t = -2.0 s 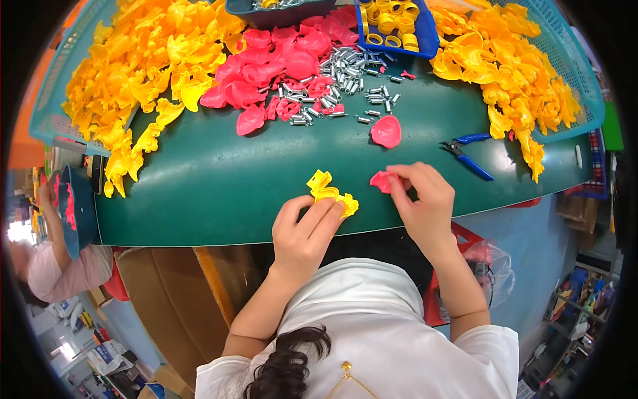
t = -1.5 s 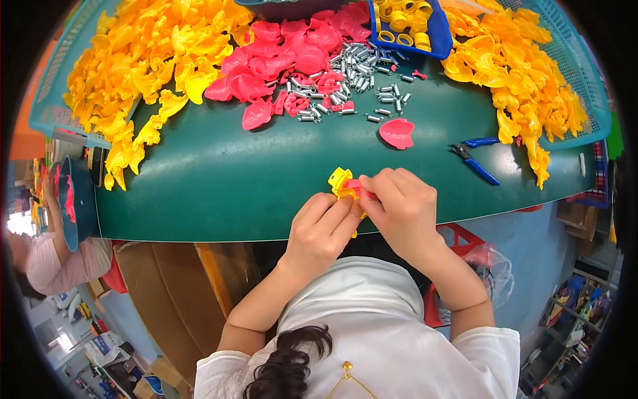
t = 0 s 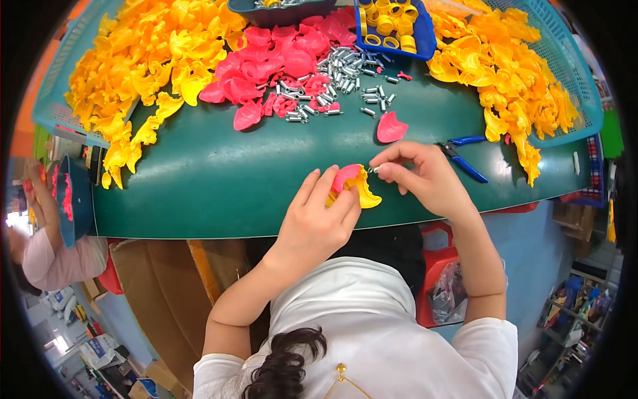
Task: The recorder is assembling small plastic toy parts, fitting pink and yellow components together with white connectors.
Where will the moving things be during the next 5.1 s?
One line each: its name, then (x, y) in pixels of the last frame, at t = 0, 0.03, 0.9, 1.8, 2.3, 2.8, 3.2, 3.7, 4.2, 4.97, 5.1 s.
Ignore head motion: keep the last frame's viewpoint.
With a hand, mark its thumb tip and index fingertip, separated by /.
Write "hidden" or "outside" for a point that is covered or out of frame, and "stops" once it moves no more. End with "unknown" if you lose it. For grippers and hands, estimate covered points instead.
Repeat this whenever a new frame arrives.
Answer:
yellow toy shell half: (361, 193) (362, 192) (361, 186) (353, 186) (357, 187) (352, 190) (343, 190) (374, 224) (359, 201) (332, 194) (331, 195)
pink curved toy piece: (345, 177) (346, 176) (341, 170) (333, 173) (335, 179) (337, 185) (338, 190) (355, 221) (345, 219) (342, 197) (339, 196)
small metal spring: (373, 171) (373, 173) (363, 158) (343, 159) (343, 161) (343, 162) (339, 158) (357, 190) (326, 194) (332, 215) (334, 216)
small pink connector: hidden hidden (406, 78) (361, 138) (375, 151) (356, 176) (352, 175) (375, 199) hidden hidden hidden
yellow toy shell half: hidden hidden hidden hidden hidden hidden hidden hidden (485, 117) (365, 192) (359, 192)
left hand: (342, 208)/(352, 192) (342, 208)/(353, 192) (338, 199)/(354, 182) (340, 203)/(348, 197) (341, 205)/(350, 197) (343, 207)/(353, 196) (344, 203)/(353, 190) (326, 227)/(344, 179) (316, 191)/(363, 170) (339, 227)/(325, 156) (340, 228)/(326, 156)
right hand: (379, 169)/(377, 165) (380, 172)/(377, 170) (401, 94)/(402, 97) (376, 143)/(368, 132) (384, 161)/(393, 155) (366, 183)/(366, 176) (363, 185)/(361, 176) (386, 210)/(381, 196) (492, 127)/(492, 107) (361, 221)/(366, 171) (356, 221)/(362, 174)

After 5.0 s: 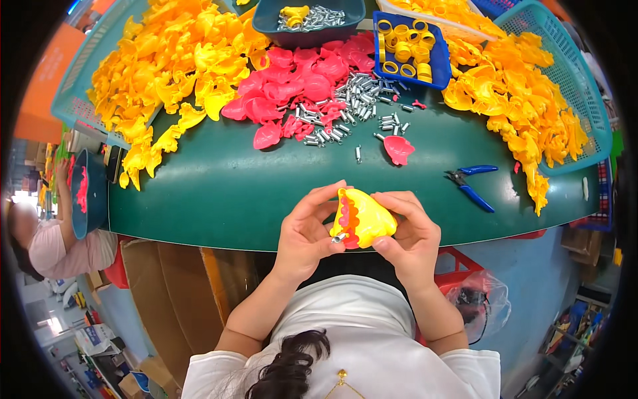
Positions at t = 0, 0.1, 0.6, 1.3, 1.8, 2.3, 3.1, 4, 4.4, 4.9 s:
yellow toy shell half: (340, 217) (339, 218) (338, 215) (348, 206) (354, 209) (330, 182) (320, 189) (333, 201) (291, 205) (295, 228)
pink curved toy piece: (349, 221) (346, 220) (359, 235) (346, 226) (359, 222) (320, 183) (315, 178) (341, 193) (293, 192) hidden
small metal spring: (339, 237) (340, 238) (341, 219) (311, 218) (325, 221) (287, 195) hidden (308, 203) (266, 214) (274, 236)
yellow toy shell half: (371, 217) (365, 217) (358, 213) (343, 241) (343, 237) (323, 206) (318, 206) (334, 219) (298, 217) (301, 237)
yellow plastic ring: hidden hidden hidden hidden (409, 69) (408, 69) (344, 187) (360, 206) (313, 199) (287, 223)
left hand: (344, 250)/(336, 181) (345, 250)/(337, 181) (349, 236)/(330, 174) (351, 259)/(343, 194) (358, 259)/(348, 199) (312, 221)/(335, 173) (279, 189)/(340, 192) (321, 198)/(356, 218) (298, 215)/(310, 205) (267, 263)/(282, 243)
right hand: (365, 245)/(374, 197) (361, 244)/(370, 200) (351, 239)/(360, 186) (358, 249)/(369, 216) (373, 243)/(372, 208) (405, 67)/(415, 67) (350, 206)/(356, 193) (348, 229)/(373, 195) (324, 192)/(331, 196) (301, 256)/(282, 222)

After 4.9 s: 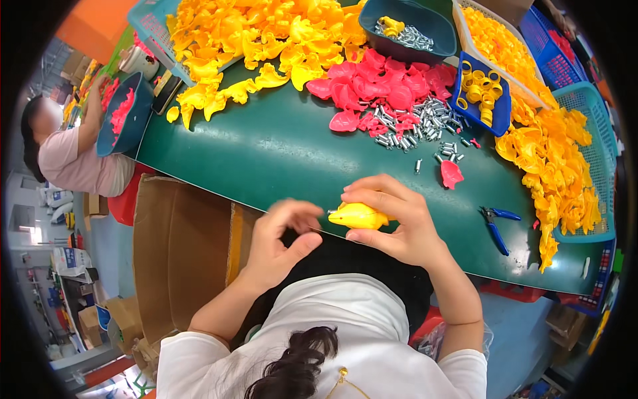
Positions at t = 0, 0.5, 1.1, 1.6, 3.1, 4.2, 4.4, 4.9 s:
yellow toy shell half: (354, 209) (298, 211) (221, 228) hidden hidden hidden hidden hidden
yellow toy shell half: (357, 219) (299, 227) (222, 234) hidden hidden hidden hidden hidden
yellow plastic ring: (357, 200) (322, 218) hidden hidden hidden hidden hidden hidden
yellow toy shell half: (270, 78) (270, 78) (270, 78) (270, 78) (381, 204) (376, 207) (393, 225) (397, 210)
pink curved toy piece: (344, 121) (344, 121) (344, 121) (344, 121) (409, 196) (387, 199) (382, 209) (384, 192)
left hand: (317, 234)/(329, 222) (275, 224)/(273, 209) (218, 217)/(214, 222) (215, 168)/(214, 170) (372, 226)/(380, 218) (377, 228)/(383, 221) (372, 232)/(381, 222) (376, 219)/(394, 205)
right hand: (349, 238)/(345, 200) (315, 248)/(321, 175) (348, 234)/(343, 207) (366, 198)/(364, 181) (413, 198)/(419, 190) (397, 215)/(395, 197) (396, 217)/(393, 194) (456, 141)/(457, 136)

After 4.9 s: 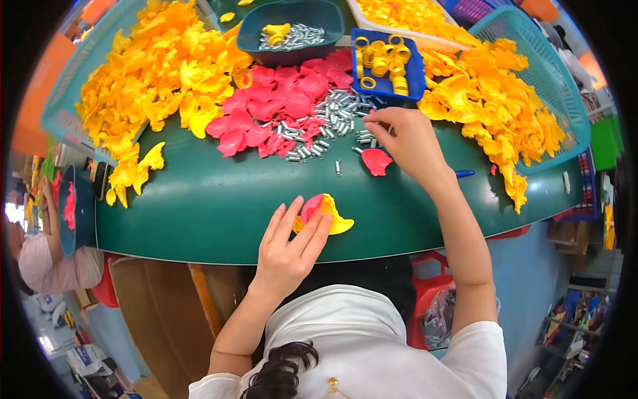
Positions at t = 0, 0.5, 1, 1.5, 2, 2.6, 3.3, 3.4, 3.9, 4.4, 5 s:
yellow toy shell half: (332, 219) (332, 207) (331, 207) (333, 204) (323, 222) (318, 230) (310, 227) (311, 230) (378, 238) (361, 226) (342, 228)
pink curved toy piece: (312, 207) (314, 198) (325, 196) (321, 195) (307, 210) (307, 218) (294, 214) (292, 216) (366, 219) (341, 226) (330, 245)
small pink connector: hidden (316, 134) (341, 196) (338, 193) hidden hidden hidden hidden (392, 225) hidden hidden
small metal spring: (338, 168) (338, 168) (338, 168) (338, 168) (329, 195) (326, 209) (312, 207) (311, 209) (383, 203) (343, 201) (313, 219)
yellow toy shell half: hidden hidden hidden hidden hidden hidden hidden hidden hidden (458, 87) (390, 196)
left hand: (316, 235)/(328, 215) (320, 228)/(329, 210) (328, 225)/(336, 209) (324, 225)/(330, 213) (308, 241)/(314, 228) (304, 248)/(311, 234) (293, 244)/(301, 235) (294, 244)/(302, 235) (332, 272)/(337, 249) (321, 213)/(365, 205) (316, 242)/(340, 194)
right hand: (371, 125)/(372, 119) (330, 142)/(327, 134) (350, 204)/(349, 197) (351, 212)/(347, 197) (341, 200)/(340, 196) (333, 207)/(334, 210) (320, 206)/(322, 204) (313, 210)/(311, 210) (384, 214)/(369, 212) (444, 103)/(449, 93) (390, 215)/(395, 167)

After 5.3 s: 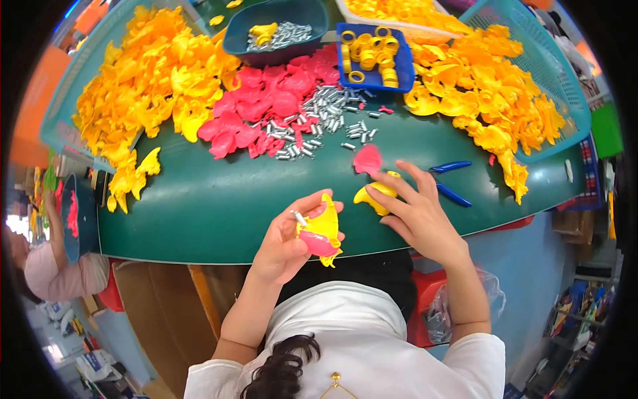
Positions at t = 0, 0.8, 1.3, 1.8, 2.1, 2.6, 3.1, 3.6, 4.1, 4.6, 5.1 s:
yellow toy shell half: (324, 225) (325, 224) (320, 208) (319, 213) (317, 220) (313, 236) (318, 232) (301, 192) (286, 197) (300, 208) (310, 207)
pink curved toy piece: (317, 243) (331, 223) (328, 223) (323, 228) (324, 238) (316, 230) (314, 223) (300, 177) (284, 182) (302, 191) hidden
small metal spring: (299, 217) (329, 240) (294, 216) (287, 223) (285, 238) (345, 225) (332, 213) (275, 193) hidden hidden hidden
yellow toy shell half: (377, 195) (345, 222) (329, 238) (321, 244) (319, 256) (313, 221) (319, 217) (302, 208) (289, 212) (306, 223) (314, 220)
yellow plastic ring: hidden (352, 78) (352, 78) (352, 78) (352, 78) (352, 78) (352, 78) (354, 76) (335, 116) (322, 196) (334, 204)
left hand: (303, 246)/(322, 190) (336, 260)/(325, 192) (313, 237)/(311, 192) (319, 260)/(310, 204) (325, 272)/(313, 216) (322, 247)/(312, 210) (333, 244)/(314, 215) (281, 201)/(303, 174) (261, 202)/(292, 179) (287, 214)/(310, 186) (274, 195)/(323, 190)
right hand: (385, 219)/(374, 185) (336, 251)/(341, 201) (326, 255)/(329, 194) (332, 252)/(337, 215) (333, 262)/(336, 217) (324, 247)/(319, 219) (336, 217)/(328, 186) (357, 80)/(365, 74) (348, 128)/(341, 106) (336, 215)/(321, 184) (331, 236)/(316, 185)

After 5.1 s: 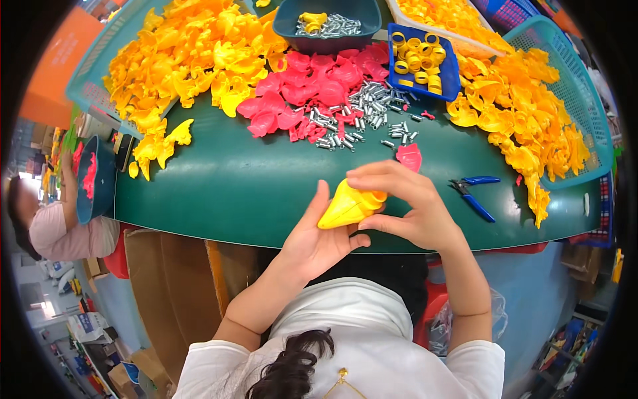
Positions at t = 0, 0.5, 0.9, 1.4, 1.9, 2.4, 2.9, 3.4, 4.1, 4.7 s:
yellow toy shell half: (346, 199) (318, 212) (200, 290) hidden hidden hidden hidden hidden hidden hidden
yellow toy shell half: (349, 211) (323, 224) (204, 297) hidden hidden hidden hidden hidden hidden hidden
yellow plastic ring: (376, 198) (343, 219) hidden hidden hidden hidden hidden hidden hidden hidden
yellow toy shell half: (180, 133) (180, 133) (180, 133) (180, 133) (169, 147) (252, 177) (331, 196) (351, 187) (340, 203) (335, 208)
pink curved toy piece: (262, 124) (262, 124) (262, 124) (262, 124) (261, 130) (357, 171) (382, 192) (384, 191) (360, 181) (337, 191)
left hand: (310, 182)/(359, 183) (313, 237)/(309, 210) (202, 283)/(197, 278) (188, 202)/(187, 205) (206, 147)/(194, 135) (277, 183)/(266, 165) (330, 174)/(321, 173) (343, 219)/(343, 202) (334, 225)/(339, 213) (344, 229)/(342, 218)
right hand: (363, 230)/(358, 177) (327, 246)/(339, 217) (302, 245)/(295, 206) (327, 180)/(323, 168) (270, 124)/(260, 113) (365, 169)/(364, 162) (390, 194)/(393, 188) (390, 194)/(395, 187) (370, 182)/(368, 171) (347, 193)/(347, 183)

